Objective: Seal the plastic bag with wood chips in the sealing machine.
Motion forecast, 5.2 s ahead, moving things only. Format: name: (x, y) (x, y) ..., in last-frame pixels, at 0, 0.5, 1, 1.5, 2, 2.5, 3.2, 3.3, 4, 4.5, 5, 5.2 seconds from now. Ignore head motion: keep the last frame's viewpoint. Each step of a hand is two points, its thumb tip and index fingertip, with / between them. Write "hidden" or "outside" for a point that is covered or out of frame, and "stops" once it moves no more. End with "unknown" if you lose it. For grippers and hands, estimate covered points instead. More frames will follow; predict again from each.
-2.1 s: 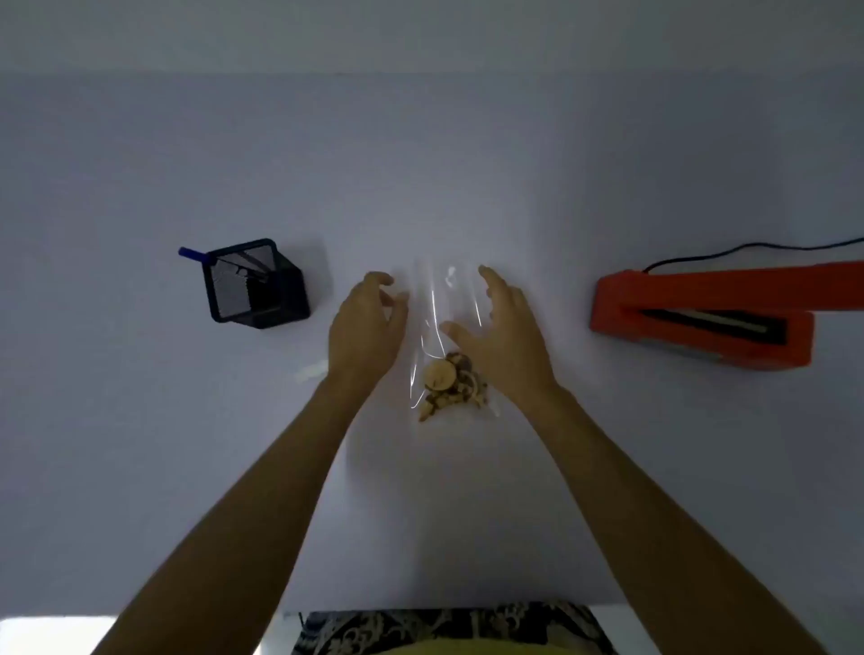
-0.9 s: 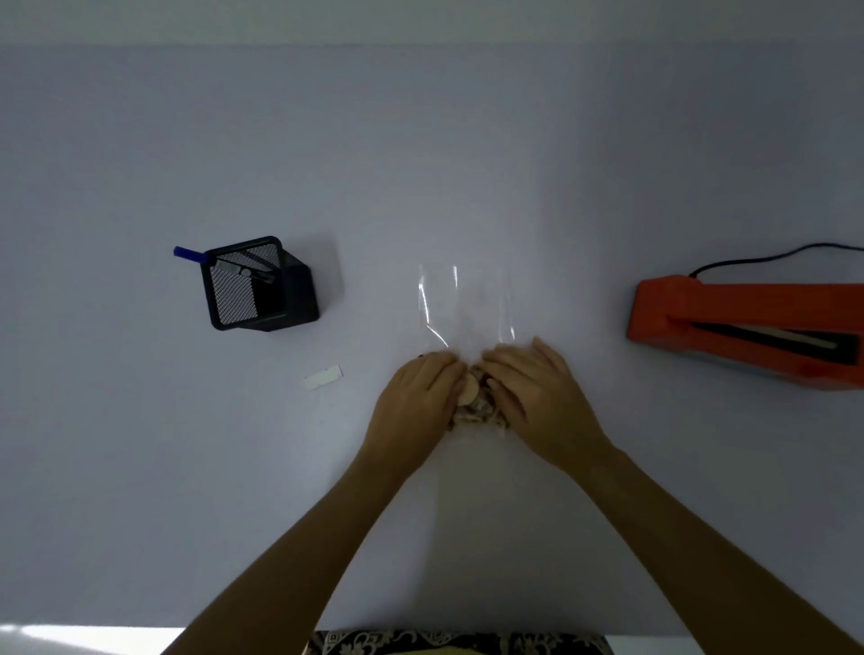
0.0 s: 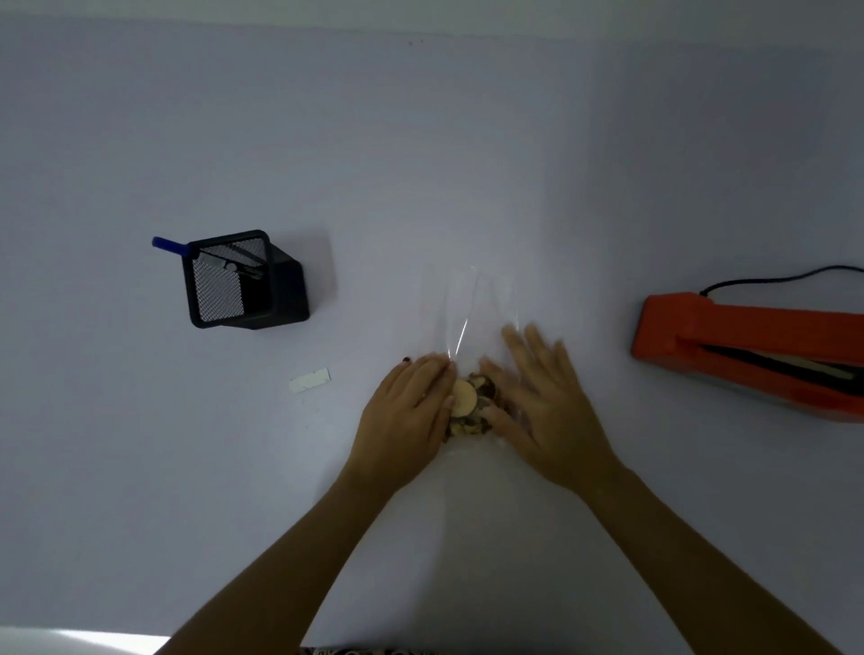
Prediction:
clear plastic bag of wood chips: (468, 359) (467, 359) (462, 361) (465, 357) (460, 357) (457, 359) (463, 360) (465, 361) (462, 360) (461, 362) (461, 373) (477, 406)
left hand: (448, 398)/(447, 369) (460, 413)/(447, 366) (460, 409)/(449, 362) (460, 408)/(448, 361) (456, 406)/(445, 360) (457, 408)/(446, 361) (458, 406)/(445, 361) (458, 407)/(446, 361) (457, 408)/(447, 362) (459, 407)/(447, 362) (456, 408)/(422, 343) (446, 374)/(431, 338)
right hand: (489, 400)/(488, 354) (471, 392)/(459, 336) (463, 389)/(452, 328) (474, 374)/(461, 319) (442, 326)/(426, 279) (433, 305)/(436, 249) (500, 390)/(495, 339) (519, 379)/(515, 331) (480, 288)/(481, 244) (486, 321)/(521, 291) (490, 344)/(488, 345) (514, 379)/(509, 375)

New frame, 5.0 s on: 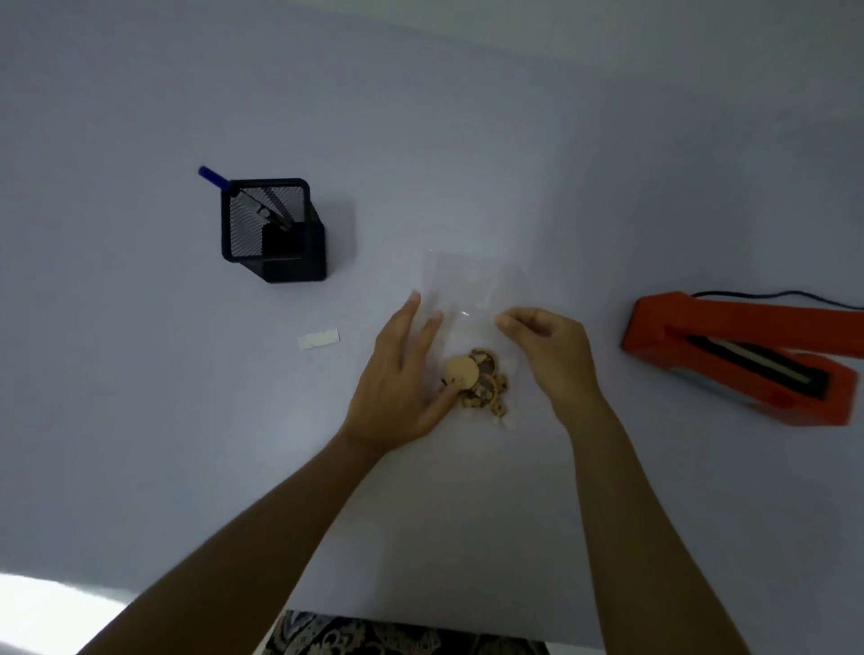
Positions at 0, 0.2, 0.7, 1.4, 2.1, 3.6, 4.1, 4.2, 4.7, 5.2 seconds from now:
clear plastic bag of wood chips: (473, 338) (487, 362) (689, 447) (747, 445) (744, 443) (738, 448) (729, 446) (725, 447) (717, 443) (696, 434)
orange heat sealer: (743, 358) (743, 358) (743, 358) (743, 358) (743, 358) (764, 366) (742, 361) stops
left hand: (460, 376)/(435, 310) (460, 336)/(446, 305) (649, 414)/(654, 441) (722, 393)/(722, 408) (733, 387)/(734, 410) (727, 385)/(727, 407) (725, 384)/(718, 399) (726, 391)/(710, 397) (705, 479)/(708, 425) (701, 515)/(696, 471)
right hand: (499, 318)/(497, 319) (521, 348)/(516, 345) (743, 444)/(724, 441) (792, 429)/(774, 433) (781, 424)/(770, 427) outside outside outside outside outside

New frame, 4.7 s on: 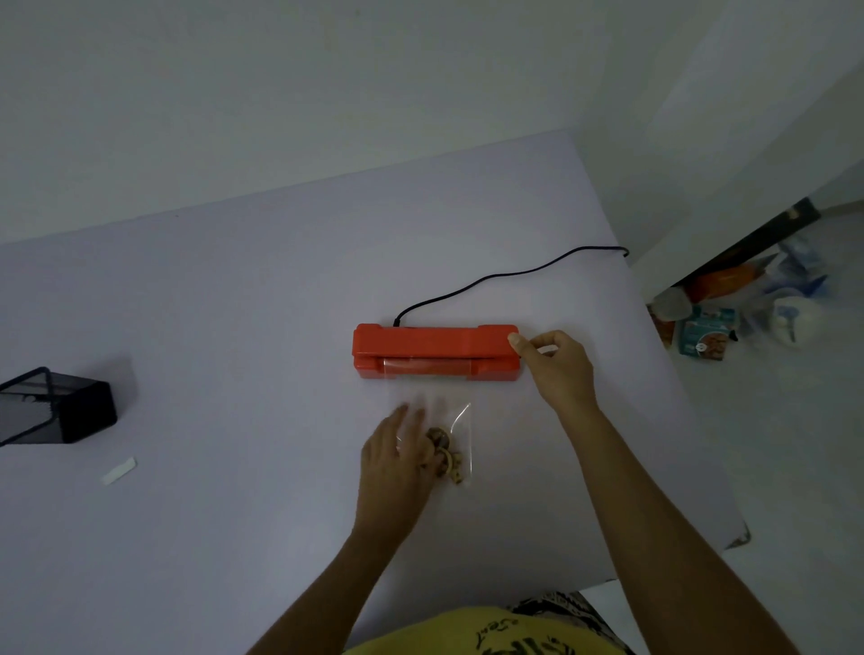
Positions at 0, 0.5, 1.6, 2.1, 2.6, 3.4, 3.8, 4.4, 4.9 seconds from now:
clear plastic bag of wood chips: (432, 423) (428, 421) (427, 419) (405, 422) (429, 442) (422, 415) (425, 403) (403, 396) (388, 366)
orange heat sealer: (437, 351) (437, 352) (436, 353) (409, 364) (418, 360) (429, 352) (432, 349) stops
left hand: (435, 454)/(417, 412) (446, 485)/(443, 449) (448, 487)/(444, 452) (445, 481)/(443, 459) (426, 457)/(425, 434) (371, 361)/(356, 334) (369, 363)/(360, 334) (370, 362)/(366, 332) (365, 358)/(360, 337)
right hand: (513, 332)/(528, 347) (515, 333)/(533, 347) (514, 328)/(520, 337) (347, 306)/(348, 259) (350, 330)/(347, 286) (455, 375)/(451, 383) (459, 362)/(450, 367) (433, 353)/(420, 363) (423, 357)/(411, 362)

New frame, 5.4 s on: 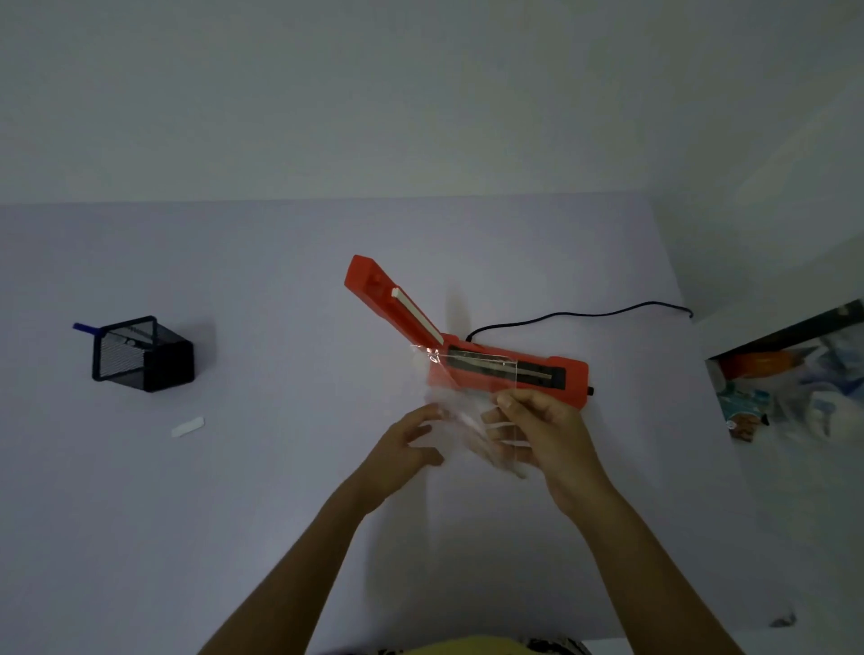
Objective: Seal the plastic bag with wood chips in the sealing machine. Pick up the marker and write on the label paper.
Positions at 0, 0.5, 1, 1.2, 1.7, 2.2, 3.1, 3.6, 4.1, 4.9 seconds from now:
clear plastic bag of wood chips: (473, 409) (346, 440) (342, 444) (342, 445) (315, 449) stops
blue marker: (124, 339) (124, 339) (124, 339) (124, 339) (124, 339) (127, 337) outside outside outside (200, 476)
small blue marker cap: (85, 328) (85, 328) (85, 328) (85, 328) (85, 328) (92, 325) outside outside outside (91, 442)
left hand: (445, 453)/(451, 412) (319, 469)/(315, 477) (308, 454)/(292, 467) (308, 456)/(290, 467) (258, 432)/(249, 442) (67, 350)/(65, 348) outside outside outside (90, 441)/(88, 432)
right hand: (503, 397)/(491, 401) (379, 402)/(374, 407) (351, 426)/(373, 411) (353, 432)/(373, 422) (332, 419)/(343, 419) (107, 332)/(120, 328) outside outside outside (174, 469)/(172, 439)

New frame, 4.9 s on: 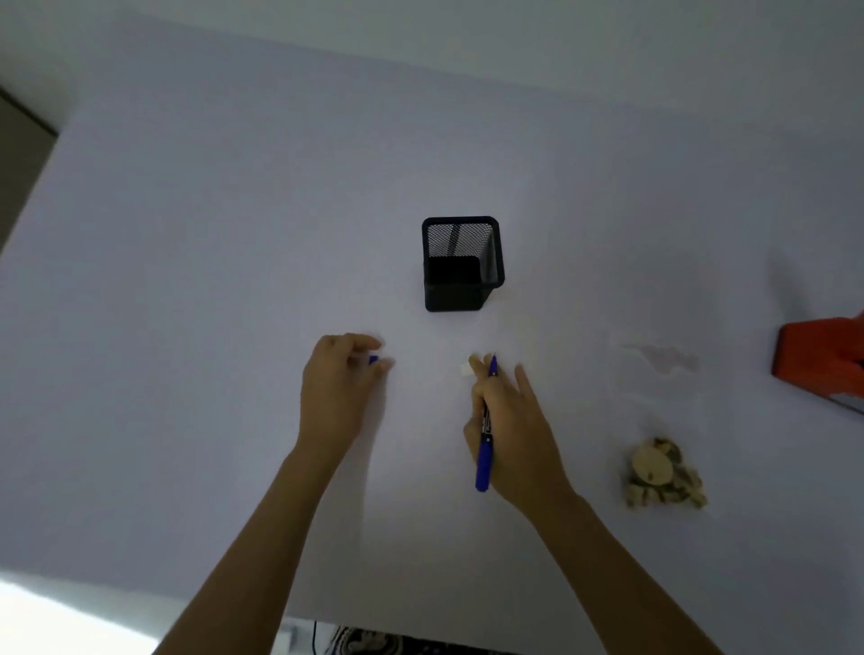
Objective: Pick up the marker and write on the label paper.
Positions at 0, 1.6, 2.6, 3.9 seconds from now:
blue marker: (486, 425) (475, 424) (502, 382) (514, 380)
small blue marker cap: (373, 359) hidden (424, 349) (424, 349)
left hand: (383, 360)/(377, 348) (467, 359)/(460, 330) (462, 366)/(470, 368) (457, 401)/(460, 374)
right hand: (477, 415)/(473, 377) (465, 400)/(469, 395) (490, 367)/(494, 357) (467, 338)/(474, 356)

